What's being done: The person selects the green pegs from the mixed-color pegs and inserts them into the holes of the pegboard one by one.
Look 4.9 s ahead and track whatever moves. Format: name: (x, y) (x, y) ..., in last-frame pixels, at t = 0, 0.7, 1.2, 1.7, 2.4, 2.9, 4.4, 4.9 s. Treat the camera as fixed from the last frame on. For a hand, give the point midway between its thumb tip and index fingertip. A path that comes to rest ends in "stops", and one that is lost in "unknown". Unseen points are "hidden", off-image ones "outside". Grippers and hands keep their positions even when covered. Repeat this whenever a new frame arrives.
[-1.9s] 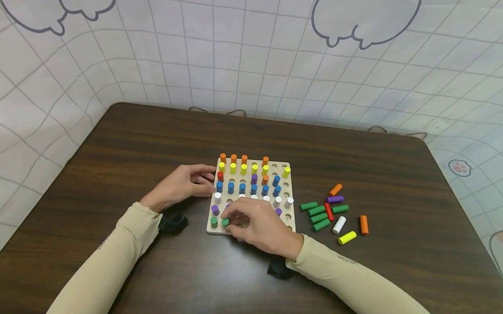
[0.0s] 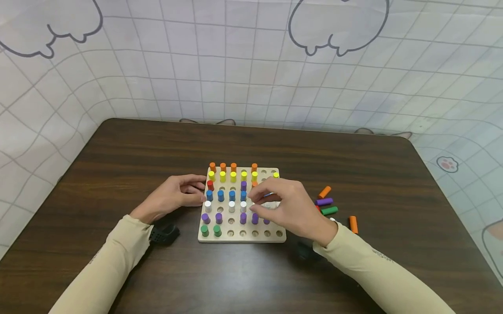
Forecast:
right hand: (250, 204) (283, 192) (292, 200) (294, 203) (291, 208) (290, 209) (294, 205) (293, 205)

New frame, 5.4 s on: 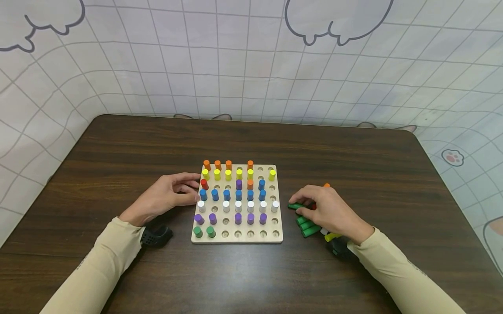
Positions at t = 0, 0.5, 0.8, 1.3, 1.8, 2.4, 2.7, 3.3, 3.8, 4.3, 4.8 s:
green cylindrical peg: (296, 206) (295, 206) (295, 206) (296, 203) (295, 201) (294, 202) (292, 203) (283, 207) (272, 210) (258, 215) (245, 219)
right hand: (292, 205) (291, 205) (291, 203) (291, 200) (292, 199) (290, 200) (289, 203) (281, 207) (270, 211) (256, 215) (243, 219)

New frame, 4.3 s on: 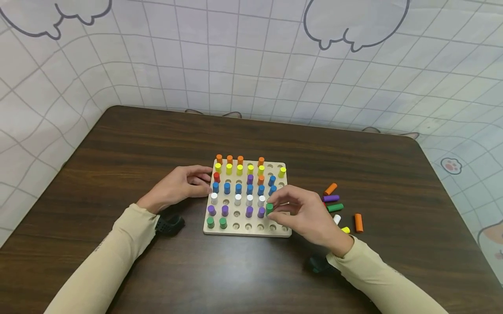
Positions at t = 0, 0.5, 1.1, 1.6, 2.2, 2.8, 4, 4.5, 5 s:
green cylindrical peg: (270, 208) (257, 211) (245, 217) (238, 223) stops
right hand: (267, 208) (255, 211) (243, 217) (237, 222) (234, 223) (235, 221) (248, 222) (273, 214) (292, 207)

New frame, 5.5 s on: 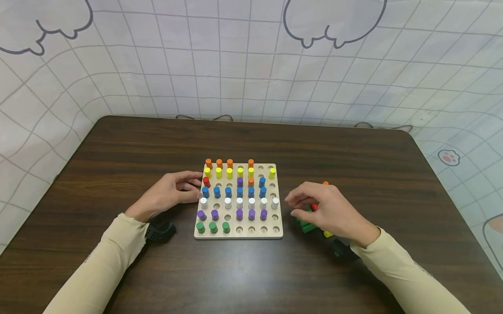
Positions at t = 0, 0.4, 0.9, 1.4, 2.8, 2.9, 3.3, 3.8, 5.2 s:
green cylindrical peg: (309, 227) (309, 227) (309, 227) (309, 227) (311, 229) (311, 229) (313, 230) (318, 242) (314, 234)
right hand: (288, 207) (291, 207) (292, 210) (296, 213) (295, 215) (295, 214) (295, 216) (295, 219) (295, 223)

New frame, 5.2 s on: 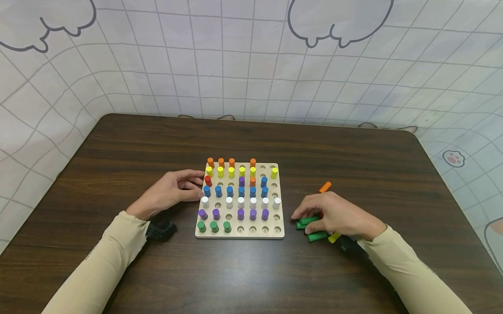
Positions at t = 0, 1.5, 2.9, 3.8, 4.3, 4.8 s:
green cylindrical peg: (308, 220) (306, 215) (284, 220) (264, 219) (255, 221) (247, 223)
right hand: (297, 224) (297, 219) (279, 222) (259, 222) (250, 222) (241, 225)

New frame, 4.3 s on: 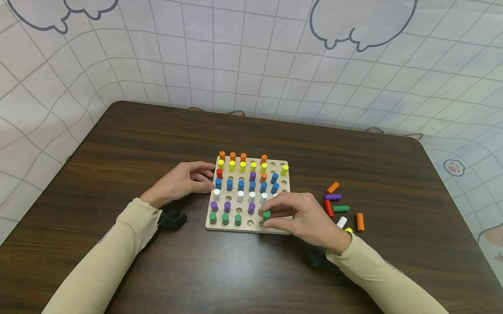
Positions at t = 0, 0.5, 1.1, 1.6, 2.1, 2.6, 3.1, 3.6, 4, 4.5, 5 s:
green cylindrical peg: (266, 215) (258, 218) (253, 221) stops
right hand: (261, 216) (253, 218) (248, 221) (247, 222) (246, 222) (246, 221) (247, 219) (247, 220) (248, 219) (252, 215) (272, 200)

